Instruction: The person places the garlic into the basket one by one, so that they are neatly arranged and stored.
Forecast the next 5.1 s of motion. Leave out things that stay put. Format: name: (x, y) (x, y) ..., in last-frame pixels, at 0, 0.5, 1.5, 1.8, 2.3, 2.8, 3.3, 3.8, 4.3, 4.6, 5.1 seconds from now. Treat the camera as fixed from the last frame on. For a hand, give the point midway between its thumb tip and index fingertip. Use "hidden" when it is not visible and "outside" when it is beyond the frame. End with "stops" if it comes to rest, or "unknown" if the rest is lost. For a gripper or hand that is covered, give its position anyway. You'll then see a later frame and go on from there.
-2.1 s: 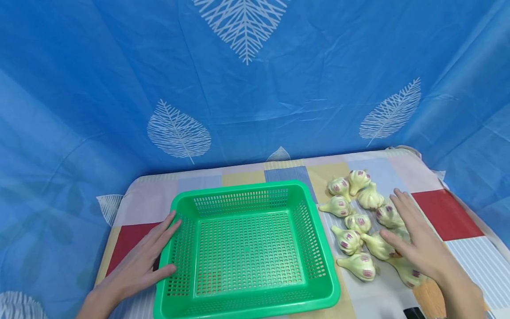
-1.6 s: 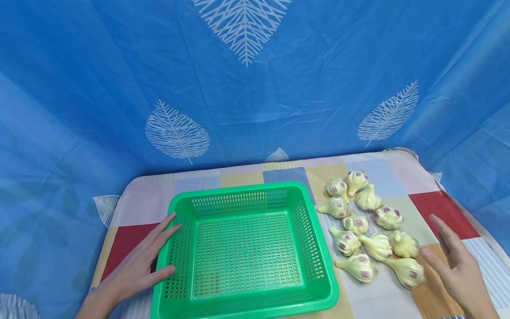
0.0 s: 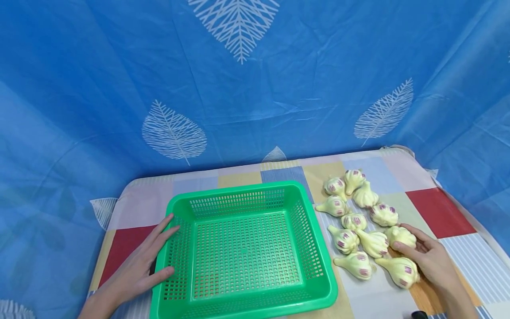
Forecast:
pale garlic bulb: (401, 237) (408, 239) (367, 218) (345, 212) (299, 201) (248, 210) (215, 215) (199, 228) stops
right hand: (399, 233) (410, 235) (370, 212) (346, 207) (299, 197) (245, 207) (210, 217) (192, 229) (191, 236) (197, 231) (202, 214)

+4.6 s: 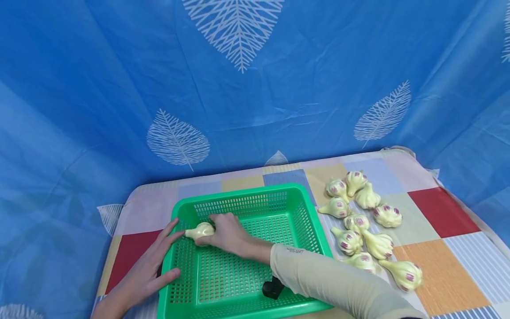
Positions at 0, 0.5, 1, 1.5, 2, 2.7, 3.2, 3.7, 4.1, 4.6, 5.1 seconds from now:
right hand: (201, 235) (206, 218) (232, 220) (283, 223) (316, 231) (376, 241) (418, 253) unknown

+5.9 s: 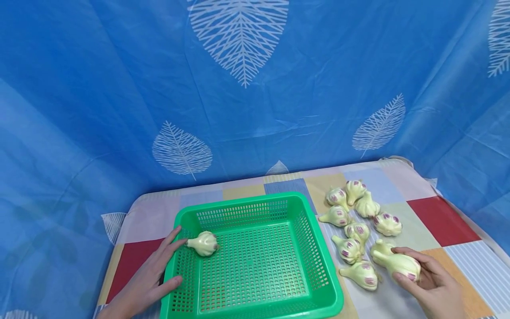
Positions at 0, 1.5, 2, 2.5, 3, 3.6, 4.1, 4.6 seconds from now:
pale garlic bulb with purple marks: (402, 266) (273, 219) (237, 226) (217, 233) (220, 239) (221, 236) (226, 235) (226, 235)
right hand: (400, 263) (267, 224) (232, 233) (214, 241) (214, 244) (212, 241) (219, 243) (252, 231)

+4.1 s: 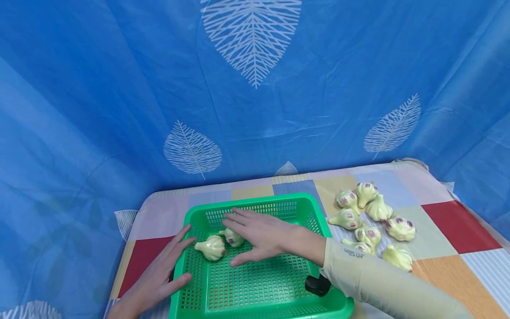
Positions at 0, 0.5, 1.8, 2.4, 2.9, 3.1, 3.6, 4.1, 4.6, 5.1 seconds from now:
pale garlic bulb: (398, 258) (398, 258) (398, 258) (398, 258) (398, 258) (398, 258) (398, 260) (397, 260) (401, 251) (385, 239)
right hand: (227, 242) (261, 232) (343, 235) (385, 241) (419, 267) (421, 270) (401, 254) (396, 253) (402, 244) (385, 230)

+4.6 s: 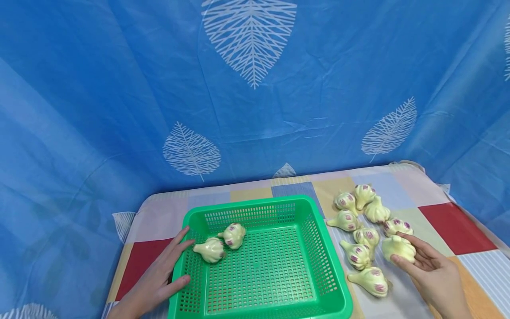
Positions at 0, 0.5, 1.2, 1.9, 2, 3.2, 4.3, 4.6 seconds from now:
pale garlic bulb: (398, 249) (382, 236) (326, 225) (281, 224) (278, 224) (252, 235) stops
right hand: (400, 245) (383, 230) (326, 222) (279, 223) (275, 223) (251, 240) (252, 243) (259, 229)

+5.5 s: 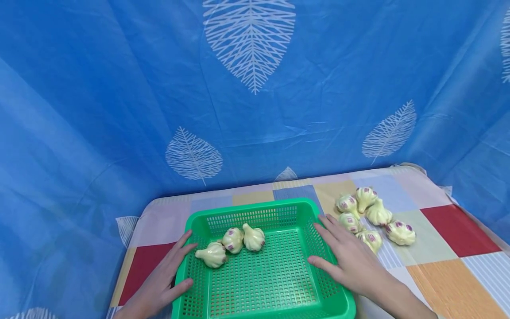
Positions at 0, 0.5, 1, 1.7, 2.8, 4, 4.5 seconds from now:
pale garlic bulb with purple marks: hidden hidden (375, 284) (375, 284) (377, 284) (336, 237) (304, 235)
right hand: (313, 242) (351, 248) (390, 275) (383, 280) (378, 279) (336, 233) (301, 231)

